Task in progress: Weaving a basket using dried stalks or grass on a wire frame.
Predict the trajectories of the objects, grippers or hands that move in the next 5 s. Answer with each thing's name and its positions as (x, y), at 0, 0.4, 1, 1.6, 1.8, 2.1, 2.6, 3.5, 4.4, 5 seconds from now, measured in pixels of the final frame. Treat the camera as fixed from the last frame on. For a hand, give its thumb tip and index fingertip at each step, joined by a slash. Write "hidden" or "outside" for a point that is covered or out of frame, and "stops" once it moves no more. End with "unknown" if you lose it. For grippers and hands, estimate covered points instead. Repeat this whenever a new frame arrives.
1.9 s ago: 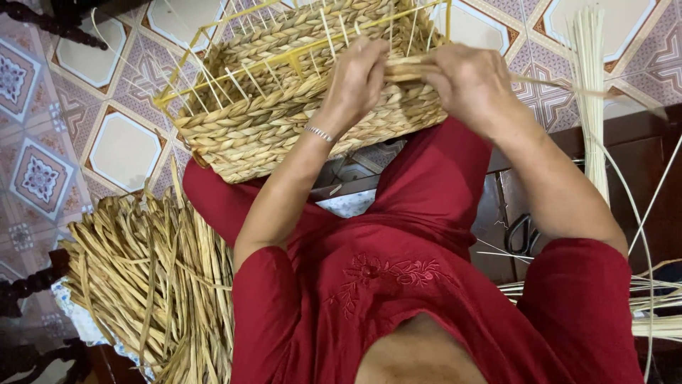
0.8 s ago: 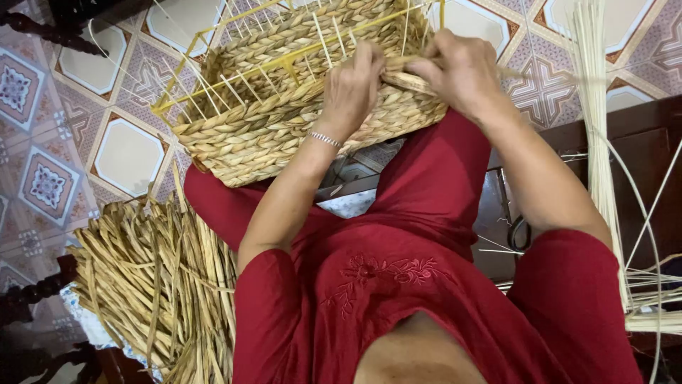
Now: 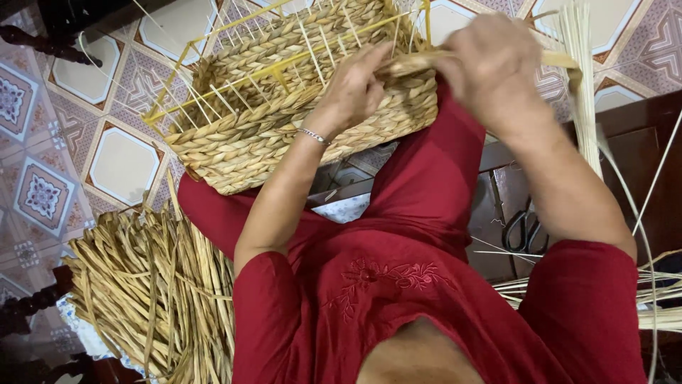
woven basket on yellow wire frame: (296, 98) (297, 97) (297, 99) (290, 95) (291, 95) (294, 98) (292, 97) (283, 105) (296, 106) (302, 96)
left hand: (373, 76)/(389, 43) (396, 67)/(390, 52) (382, 59)/(379, 51) (385, 46)/(393, 35) (382, 60)/(401, 38) (416, 90)/(412, 48) (397, 75)/(394, 64) (362, 93)/(359, 71) (188, 224)/(187, 221) (353, 137)/(351, 115)
right hand: (429, 65)/(454, 60) (439, 31)/(446, 27) (413, 61)/(437, 52) (413, 95)/(425, 80) (422, 78)/(427, 73) (413, 56)/(417, 49) (411, 53)/(421, 39) (431, 50)/(437, 47) (428, 52)/(434, 47) (391, 120)/(385, 111)

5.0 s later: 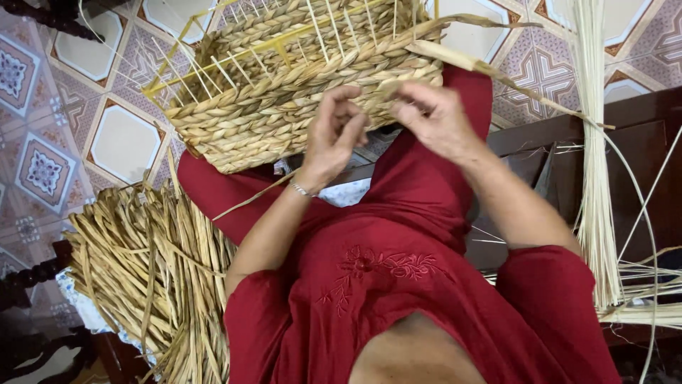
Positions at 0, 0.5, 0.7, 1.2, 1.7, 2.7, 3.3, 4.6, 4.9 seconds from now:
woven basket on yellow wire frame: (302, 78) (302, 78) (302, 78) (302, 78) (302, 78) (300, 66) (301, 62) (302, 55) (298, 59)
thin dried stalk: (286, 180) (450, 132) (463, 127) (465, 137) (401, 141) stops
broad dried stalk: hidden hidden hidden hidden (313, 99) (454, 116) (435, 121) outside outside
left hand: (360, 117)/(359, 94) (189, 209)/(172, 204) (185, 233)/(188, 238) (192, 231)/(184, 233) (303, 115)/(308, 108) (401, 28)/(402, 21) (400, 36)/(396, 37) (418, 31)/(421, 17) (406, 12)/outside
right hand: (401, 100)/(395, 90) (538, 40)/(523, 42) (556, 14)/(536, 25) (525, 33)/(508, 37) (395, 101)/(390, 78) unknown

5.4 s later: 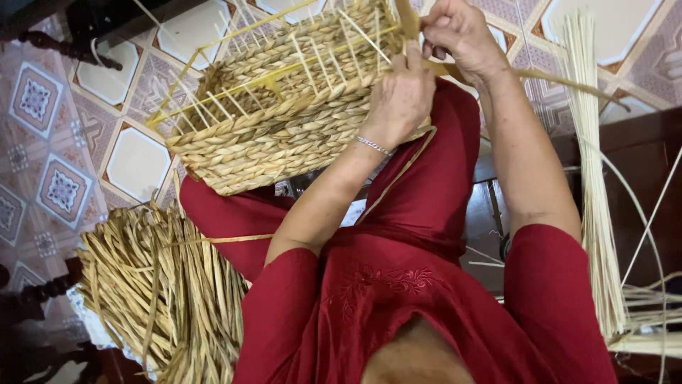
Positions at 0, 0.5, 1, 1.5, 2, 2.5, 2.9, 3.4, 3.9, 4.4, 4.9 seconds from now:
woven basket on yellow wire frame: (293, 101) (291, 98) (288, 96) (298, 92) (294, 91) (294, 90) (299, 92) (295, 87) (299, 93) (296, 87) (306, 90)
thin dried stalk: (403, 171) (403, 171) (403, 171) (403, 171) (403, 171) (403, 171) (394, 174) (466, 124) (503, 119) (450, 94) (560, 60)
broad dried stalk: (407, 19) (405, 18) (317, 23) (457, 10) (492, 51) hidden hidden hidden (461, 31) (461, 31) (457, 40)
left hand: (430, 72)/(411, 43) (437, 82)/(417, 52) (407, 65)/(415, 48) (426, 50)/(419, 54) (428, 42)/(413, 47) (421, 36)/(411, 43) (422, 34)/(409, 41) (422, 40)/(412, 25) (437, 129)/(443, 106) (426, 108)/(440, 90) (411, 45)/(412, 49)
right hand: (425, 36)/(425, 25) (428, 37)/(442, 29) (451, 47)/(462, 41) (490, 24)/(479, 32) (529, 37)/(515, 34) (449, 134)/(447, 127) (408, 169)/(406, 167) (502, 98)/(494, 94) (606, 46)/(594, 53) (474, 86)/(477, 64) (473, 41)/(477, 41)

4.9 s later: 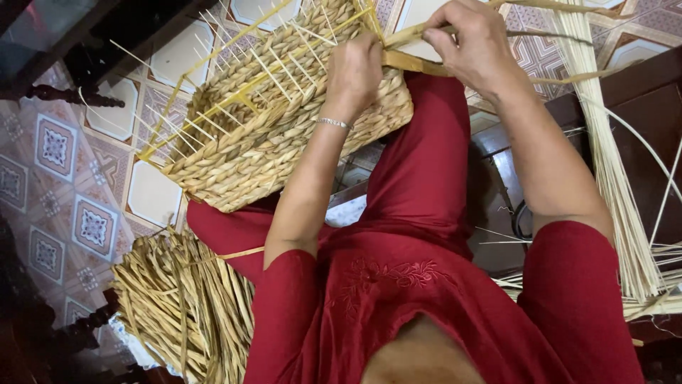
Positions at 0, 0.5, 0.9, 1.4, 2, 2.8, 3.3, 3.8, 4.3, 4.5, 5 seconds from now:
woven basket on yellow wire frame: (279, 109) (281, 109) (280, 109) (281, 105) (275, 107) (275, 98) (287, 128) (279, 161) (257, 170) (255, 164) (229, 180)
thin dried stalk: (527, 34) (521, 29) (517, 27) (537, 22) (529, 22) hidden hidden hidden hidden hidden hidden
broad dried stalk: (416, 34) (404, 32) (428, 18) (418, 31) (410, 25) hidden hidden hidden hidden hidden hidden
left hand: (375, 46)/(377, 49) (372, 43)/(379, 42) (374, 51)/(376, 56) (383, 31)/(382, 51) (388, 32)/(382, 53) (246, 43)/(251, 66) (152, 169)/(161, 176) (200, 193)/(187, 184) (207, 192)/(193, 173) (209, 179)/(212, 174) (217, 210)/(203, 192)
right hand: (433, 31)/(438, 31) (406, 30)/(411, 30) (411, 57)/(422, 52) (427, 34)/(434, 29) (417, 8)/outside outside (406, 84)/(399, 65) (408, 147)/(412, 125) (261, 203)/(239, 181) (265, 197)/(256, 194) (231, 204)/(238, 197)

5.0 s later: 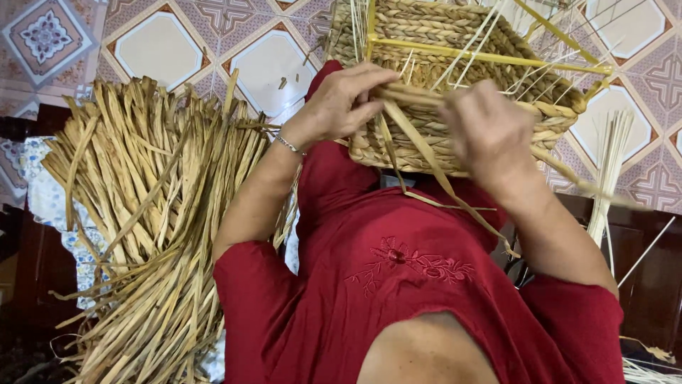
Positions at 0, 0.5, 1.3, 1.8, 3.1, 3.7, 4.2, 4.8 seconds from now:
woven basket on yellow wire frame: (453, 83) (453, 84) (461, 84) (463, 85) stops
left hand: (386, 100)/(398, 76) (388, 89)/(391, 63) (394, 66)/(398, 53) (399, 108)/(422, 75) (404, 99)/(402, 90) (405, 69)/(418, 57) (408, 98)/(437, 78) (437, 96)/(438, 85)
right hand: (439, 104)/(452, 102) (456, 82)/(465, 84) (397, 139)/(424, 119) (439, 107)/(441, 83) (433, 92)/(458, 87) (442, 106)/(464, 108) (461, 115)/(472, 106) (478, 87)/(486, 86)

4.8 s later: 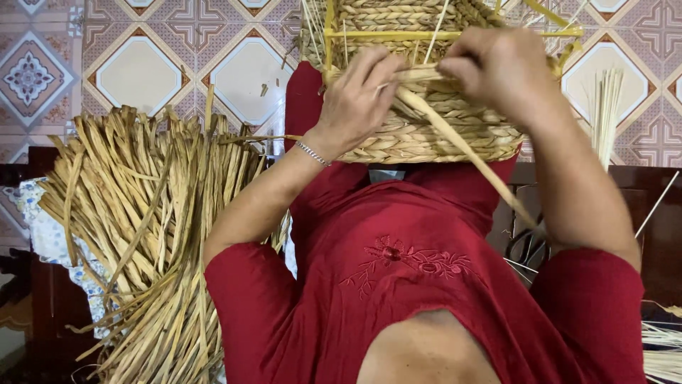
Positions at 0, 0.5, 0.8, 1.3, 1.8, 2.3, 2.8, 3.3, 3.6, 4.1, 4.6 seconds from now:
left hand: (400, 83)/(399, 72) (387, 71)/(382, 73) (399, 57)/(396, 31) (425, 59)/(411, 50) (404, 91)/(426, 71) (422, 97)/(430, 70) (409, 97)/(405, 93) (408, 84)/(407, 85) (410, 98)/(408, 93) (411, 77)/(408, 79) (421, 75)/(428, 59)
right hand: (440, 69)/(448, 67) (419, 86)/(454, 89) (432, 91)/(460, 88) (443, 133)/(455, 115) (478, 74)/(484, 71) (483, 76)/(483, 77) (440, 89)/(462, 71) (446, 94)/(460, 79) (435, 91)/(451, 76) (448, 83)/(467, 85) (451, 118)/(466, 102)

